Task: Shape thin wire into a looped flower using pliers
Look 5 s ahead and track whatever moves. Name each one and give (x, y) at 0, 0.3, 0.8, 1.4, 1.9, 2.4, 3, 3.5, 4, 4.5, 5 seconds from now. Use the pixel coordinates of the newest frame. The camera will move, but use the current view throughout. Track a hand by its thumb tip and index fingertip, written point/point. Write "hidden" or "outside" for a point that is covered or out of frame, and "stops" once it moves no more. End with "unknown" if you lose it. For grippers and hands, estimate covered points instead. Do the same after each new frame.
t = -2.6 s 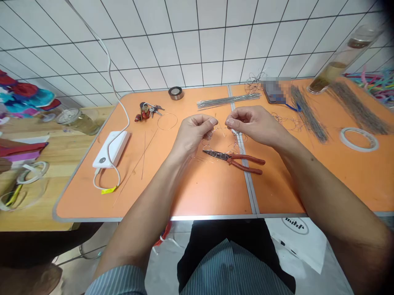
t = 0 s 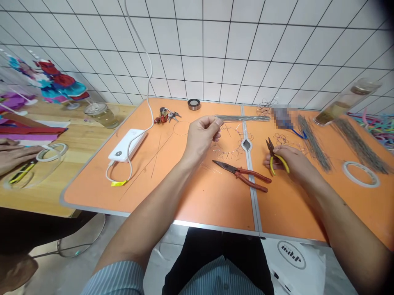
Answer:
thin looped wire flower: (228, 142) (228, 142) (232, 144) (234, 146) (235, 146) (236, 145) (234, 145) (238, 152) (240, 156) stops
yellow-handled pliers: (274, 156) (272, 152) (247, 147) (239, 143) (239, 143) (241, 143) (241, 143) (247, 143) (246, 144) stops
left hand: (225, 119)/(220, 127) (225, 118)/(220, 127) (225, 122)/(222, 127) (225, 127)/(225, 129) (225, 129)/(226, 131) (226, 130)/(227, 131) (225, 131)/(227, 132) (232, 127)/(228, 133) (235, 132)/(231, 136) (234, 135)/(232, 138) (233, 137)/(233, 140)
right hand: (273, 149)/(271, 156) (274, 145)/(269, 149) (240, 150)/(244, 159) (235, 145)/(235, 154) (235, 145)/(237, 155) (233, 145)/(243, 156) (235, 145)/(247, 155) (244, 147)/(246, 151) stops

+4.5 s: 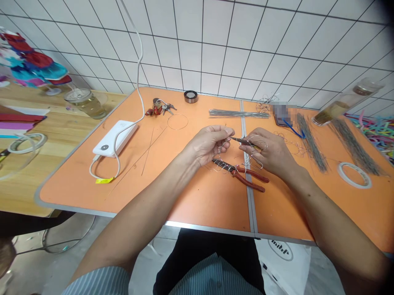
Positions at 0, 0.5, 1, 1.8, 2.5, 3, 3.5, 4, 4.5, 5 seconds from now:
right hand: (241, 147)/(243, 147) (243, 146)/(243, 147) (244, 146)/(242, 147) (246, 143)/(246, 146) (254, 138)/(245, 139) (249, 141)/(243, 142) (241, 148)/(241, 153) (241, 148)/(242, 153) (240, 149)/(244, 154) (246, 144)/(242, 143)

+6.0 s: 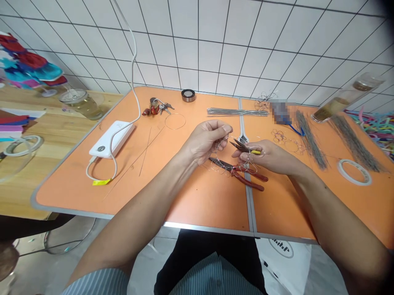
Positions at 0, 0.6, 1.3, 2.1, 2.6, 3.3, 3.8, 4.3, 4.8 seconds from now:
thin looped wire flower: (236, 157) (237, 162) (234, 168) (232, 169) (231, 170) (232, 166) stops
yellow-handled pliers: (246, 149) (247, 156) stops
left hand: (238, 125)/(228, 133) (245, 128)/(231, 135) (243, 133)/(233, 139) (244, 134)/(233, 140) (244, 134)/(233, 141) (240, 130)/(232, 136) stops
right hand: (237, 158)/(233, 157) (244, 164)/(236, 169) (243, 164)/(233, 173) (240, 163)/(233, 171) (241, 163)/(233, 170) (243, 163)/(234, 171) (243, 161)/(229, 168) (243, 160)/(232, 171) (245, 160)/(235, 171)

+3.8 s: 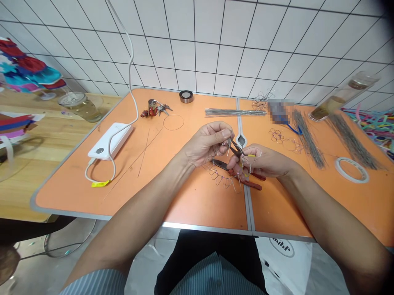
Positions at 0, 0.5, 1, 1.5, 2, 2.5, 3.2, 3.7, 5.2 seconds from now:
thin looped wire flower: (230, 166) (230, 166) (229, 166) (230, 167) (229, 169) (231, 159) (231, 152) (231, 152) (234, 155)
yellow-handled pliers: (243, 156) (242, 156) (242, 156) (242, 154) (243, 153) (241, 151) (242, 145) (243, 144) (243, 141)
right hand: (239, 160)/(226, 167) (239, 160)/(229, 170) (241, 159)/(231, 170) (242, 158)/(233, 170) (242, 158)/(235, 171) (238, 159)/(235, 168) (232, 151)/(237, 160) (232, 149)/(230, 155) (244, 142)/(238, 143)

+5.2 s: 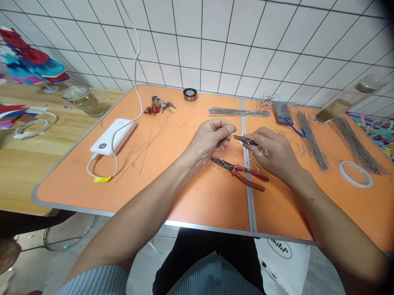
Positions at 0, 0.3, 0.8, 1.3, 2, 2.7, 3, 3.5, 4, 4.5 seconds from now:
yellow-handled pliers: (248, 141) (248, 142) (249, 140) (249, 141) (250, 144) (250, 143) (250, 143) (250, 143) (251, 139) (274, 161)
left hand: (243, 124)/(232, 132) (242, 127)/(232, 135) (238, 131)/(232, 135) (239, 130)/(232, 135) (241, 135)/(234, 139) (238, 136)/(234, 140) (237, 137)/(235, 140) (238, 138)/(235, 142) (238, 134)/(233, 138) (235, 125)/(230, 131)
right hand: (249, 143)/(242, 143) (252, 141)/(245, 140) (254, 138)/(247, 136) (253, 138)/(245, 135) (255, 138)/(247, 135) (254, 138)/(246, 136) (255, 137)/(247, 135) (252, 136)/(248, 135) (255, 136)/(248, 130) (268, 163)/(269, 158)

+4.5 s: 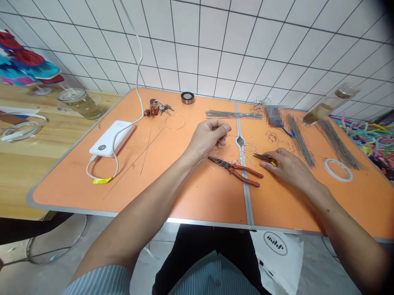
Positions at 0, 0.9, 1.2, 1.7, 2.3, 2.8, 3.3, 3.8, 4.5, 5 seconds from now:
yellow-handled pliers: (268, 159) (283, 161) (293, 162) (293, 162) (293, 162) (293, 162) (293, 162) (293, 162) (271, 163) (272, 163)
left hand: (232, 126)/(227, 132) (246, 138)/(236, 143) (247, 139)/(238, 143) (242, 141)/(237, 141) (245, 142)/(238, 144) (244, 141)/(235, 144) (247, 144)/(236, 148) (237, 136)/(228, 138) (235, 126)/(226, 130) (234, 122)/(225, 127)
right hand: (263, 162)/(263, 157) (240, 143)/(240, 146) (242, 144)/(242, 149) (244, 144)/(243, 148) (244, 143)/(243, 148) (243, 144)/(242, 148) (242, 144)/(241, 146) (273, 148)/(269, 149) (273, 170)/(280, 166) (275, 172)/(281, 173)

